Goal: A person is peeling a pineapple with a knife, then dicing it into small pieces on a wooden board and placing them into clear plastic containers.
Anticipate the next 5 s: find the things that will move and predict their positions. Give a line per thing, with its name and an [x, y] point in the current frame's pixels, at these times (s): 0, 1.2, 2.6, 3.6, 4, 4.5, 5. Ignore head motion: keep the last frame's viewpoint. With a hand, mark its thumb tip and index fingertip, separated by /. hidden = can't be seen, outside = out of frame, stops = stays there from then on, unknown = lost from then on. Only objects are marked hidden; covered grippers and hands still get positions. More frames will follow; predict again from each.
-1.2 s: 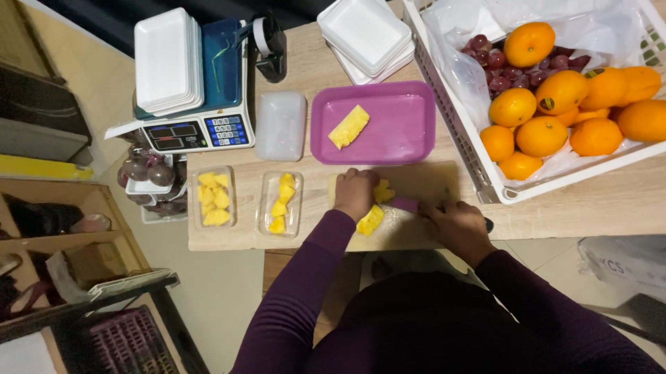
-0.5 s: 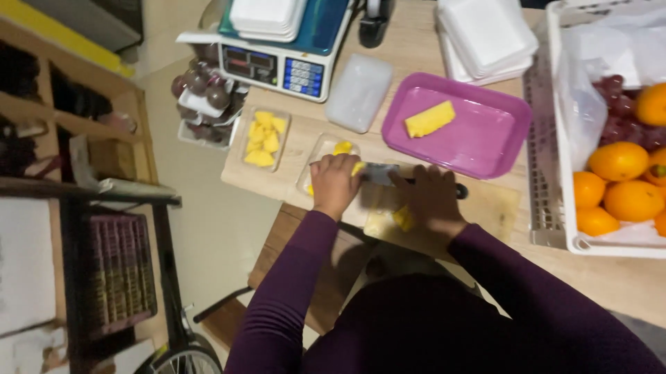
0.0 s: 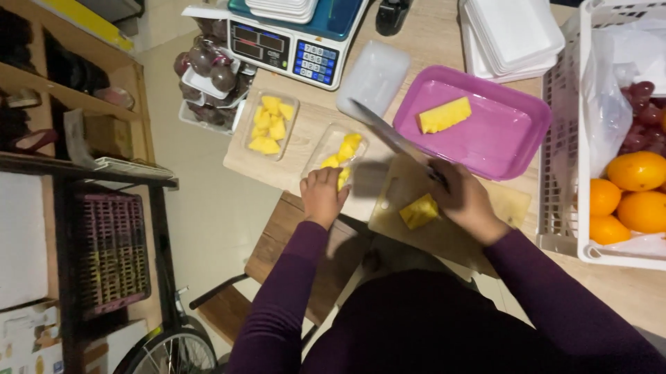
kitchen knife with black handle: [411, 152] [454, 229] [442, 225] [447, 226] [454, 201] [403, 149] [484, 207]
small pineapple chunks: hidden hidden hidden hidden [434, 183] [336, 153] [338, 148]
left hand: [346, 190]/[340, 171] [430, 199]/[434, 202] [376, 185]/[378, 160] [426, 210]/[429, 197] [432, 194]/[432, 180] [335, 164]/[334, 142] [359, 140]/[351, 133]
right hand: [427, 182]/[430, 161] [464, 245]/[466, 239] [451, 248]/[456, 235] [469, 242]/[461, 230] [470, 227]/[462, 200] [414, 171]/[418, 146] [497, 253]/[500, 225]

